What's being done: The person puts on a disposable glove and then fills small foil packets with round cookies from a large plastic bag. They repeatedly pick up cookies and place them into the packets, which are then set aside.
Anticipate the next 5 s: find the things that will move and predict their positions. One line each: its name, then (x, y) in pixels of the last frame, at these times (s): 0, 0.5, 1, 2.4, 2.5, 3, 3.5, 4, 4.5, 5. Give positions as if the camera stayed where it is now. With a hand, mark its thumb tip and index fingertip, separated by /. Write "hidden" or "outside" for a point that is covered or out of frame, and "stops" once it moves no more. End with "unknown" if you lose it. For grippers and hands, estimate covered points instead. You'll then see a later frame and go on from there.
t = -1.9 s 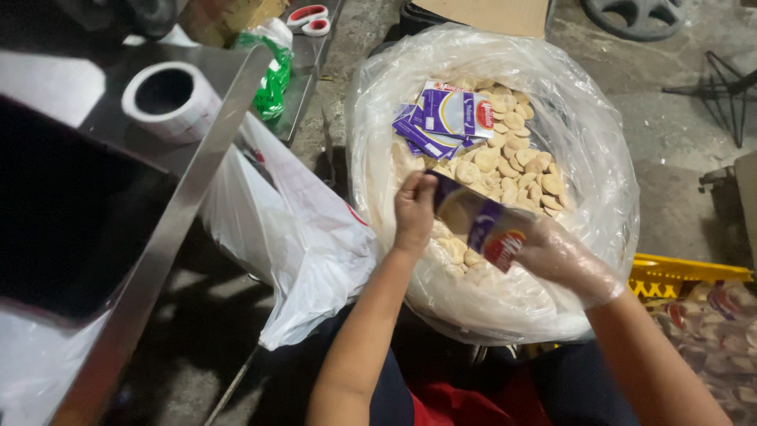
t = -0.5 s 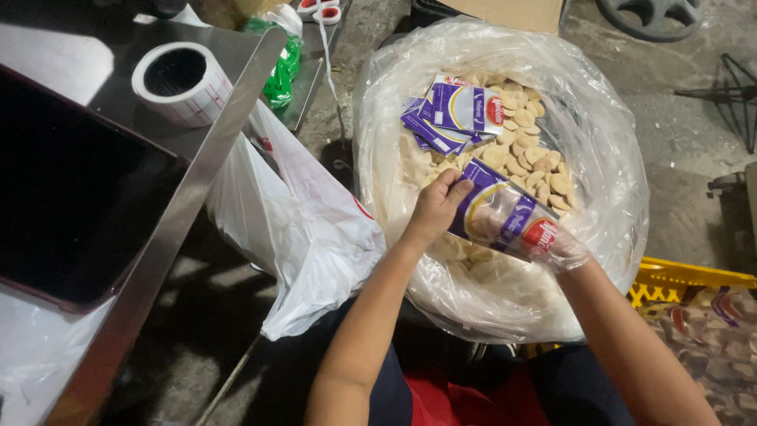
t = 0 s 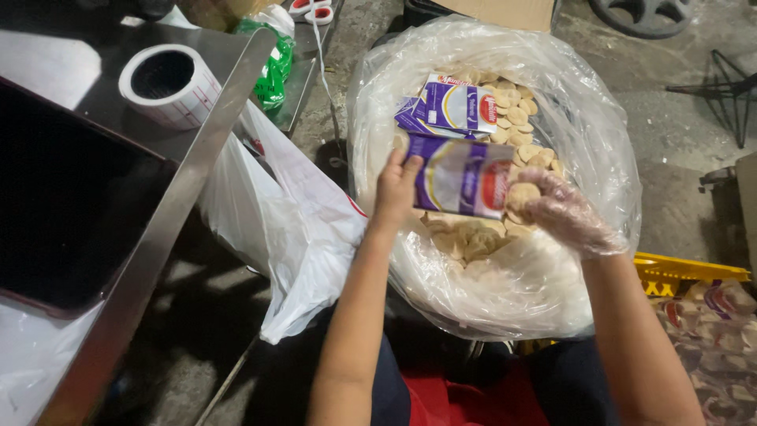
purple foil cookie packet: (459, 176) (439, 171) (442, 173) (468, 184) (466, 186) (480, 191) (474, 190) (450, 174) stops
handful of round cookies: hidden hidden hidden (520, 209) (519, 203) (524, 201) (529, 199) (534, 197) hidden hidden
left hand: (422, 157)/(425, 155) (403, 154)/(408, 162) (407, 155)/(412, 163) (428, 163)/(428, 166) (429, 165)/(428, 164) (434, 167)/(435, 177) (427, 165)/(432, 171) (407, 155)/(411, 165) stops
right hand: (520, 208)/(512, 189) (522, 207)/(527, 215) (500, 229)/(497, 219) (507, 218)/(507, 209) (509, 214)/(504, 205) (514, 212)/(505, 186) (519, 214)/(505, 195) (537, 215)/(539, 181) (520, 204)/(512, 194) (503, 232)/(497, 219)

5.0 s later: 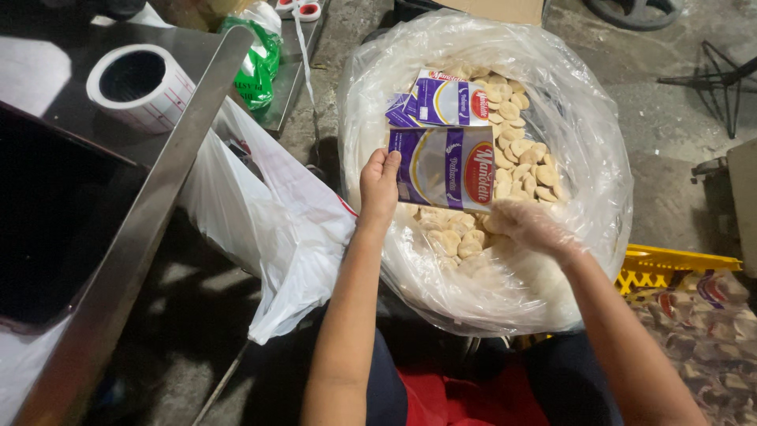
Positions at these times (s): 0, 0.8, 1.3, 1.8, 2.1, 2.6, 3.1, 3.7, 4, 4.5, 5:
purple foil cookie packet: (442, 168) (444, 166) (443, 167) (438, 190) (445, 167) (472, 183) (507, 221) (436, 156) (435, 158) (437, 162) (467, 183)
left hand: (396, 152)/(402, 159) (398, 151)/(403, 158) (397, 151)/(404, 156) (402, 153)/(412, 157) (397, 151)/(403, 159) (425, 162)/(425, 165) (460, 180)/(464, 184) (384, 147)/(389, 153) (384, 146)/(388, 153) (387, 149)/(393, 155) (424, 158)/(429, 161)
right hand: (497, 227)/(492, 215) (498, 233)/(488, 223) (487, 225)/(484, 224) (495, 239)/(490, 235) (502, 224)/(497, 216) (502, 203)/(496, 192) (498, 212)/(482, 202) (489, 211)/(492, 208) (479, 202)/(484, 198) (509, 175)/(509, 167) (499, 194)/(497, 185)

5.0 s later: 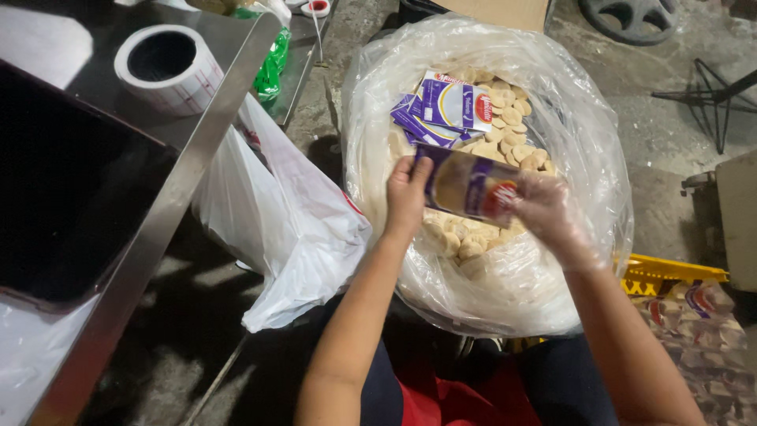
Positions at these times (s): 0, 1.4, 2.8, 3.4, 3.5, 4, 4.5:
purple foil cookie packet: (467, 186) (447, 165) (476, 185) (453, 162) (453, 162) (466, 179) (446, 154)
left hand: (425, 159)/(430, 162) (395, 150)/(404, 151) (429, 163)/(439, 163) (402, 151)/(411, 145) (401, 151)/(410, 146) (420, 157)/(428, 155) (390, 146)/(400, 143)
right hand: (499, 198)/(497, 188) (527, 184)/(521, 177) (496, 190)/(500, 169) (485, 215)/(488, 209) (493, 208)/(495, 203) (507, 187)/(508, 175) (476, 189)/(474, 185)

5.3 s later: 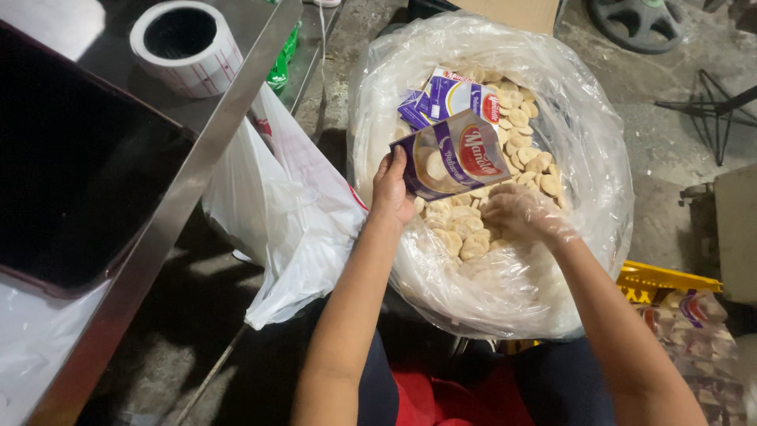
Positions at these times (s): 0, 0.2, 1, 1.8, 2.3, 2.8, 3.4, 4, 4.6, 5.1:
purple foil cookie packet: (452, 155) (453, 155) (501, 190) (682, 280) hidden hidden hidden hidden hidden hidden
purple foil cookie packet: (462, 98) (462, 98) (462, 98) (462, 98) (462, 98) (446, 104) (495, 186) (463, 207) (501, 191) (490, 191)
left hand: (399, 144)/(406, 141) (400, 144)/(408, 140) (450, 189)/(469, 181) (411, 263)/(416, 253) (445, 261)/(446, 262) (460, 127)/(455, 105) (439, 186)/(437, 175) (445, 204)/(445, 207) (467, 229)/(470, 224) (460, 230)/(462, 230)
right hand: (488, 227)/(487, 221) (486, 220)/(491, 214) (551, 220)/(544, 200) (681, 299)/(678, 296) (664, 336)/(665, 316) unknown

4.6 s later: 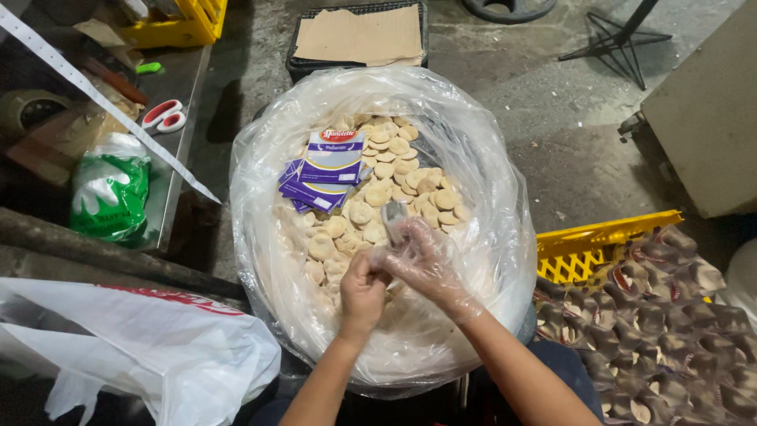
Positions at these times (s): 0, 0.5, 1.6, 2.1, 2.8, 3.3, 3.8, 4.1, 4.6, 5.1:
purple foil cookie packet: (394, 228) (384, 232) (378, 229) (375, 247) (380, 235) (409, 258) (375, 258) (344, 232) (352, 228) (354, 228)
handful of round cookies: hidden hidden hidden hidden hidden hidden hidden (438, 215) (434, 217) (397, 219)
left hand: (390, 270)/(388, 266) (384, 274)/(383, 275) (375, 266)/(372, 272) (353, 255)/(350, 250) (394, 272)/(389, 264) (374, 251)/(366, 237) (331, 239)/(332, 232) (288, 229)/(299, 223) (295, 223)/(306, 217) (305, 222)/(314, 218)
right hand: (382, 258)/(392, 235) (385, 259)/(388, 248) (387, 260)/(387, 250) (387, 252)/(392, 240) (382, 272)/(378, 265) (424, 278)/(397, 254) (421, 266)/(407, 254) (436, 210)/(436, 206) (433, 224)/(424, 214) (399, 233)/(394, 217)

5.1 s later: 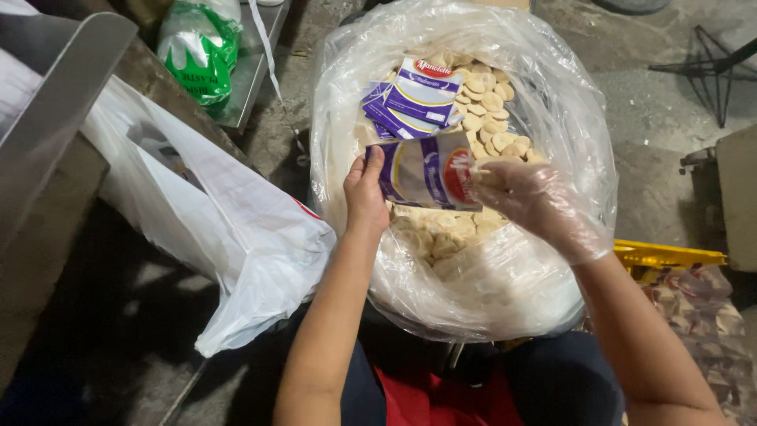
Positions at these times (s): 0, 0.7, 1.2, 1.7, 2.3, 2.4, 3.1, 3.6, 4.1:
purple foil cookie packet: (425, 172) (490, 206) (422, 150) (423, 152) (433, 163) (431, 159) (436, 160) (422, 156) (432, 161)
handful of round cookies: hidden hidden hidden (500, 181) (481, 164) (498, 153) (502, 166) (510, 160) (497, 168)
left hand: (376, 151)/(383, 150) (440, 172)/(448, 177) (361, 145)/(367, 146) (362, 146)/(369, 147) (381, 148)/(386, 151) (377, 147)/(383, 149) (379, 147)/(385, 150) (367, 142)/(375, 147) (378, 147)/(383, 150)
right hand: (483, 189)/(479, 172) (482, 225)/(475, 208) (477, 183)/(475, 167) (498, 190)/(490, 175) (482, 174)/(476, 153) (491, 168)/(485, 149) (512, 173)/(502, 147) (508, 171)/(513, 143) (495, 177)/(496, 153)

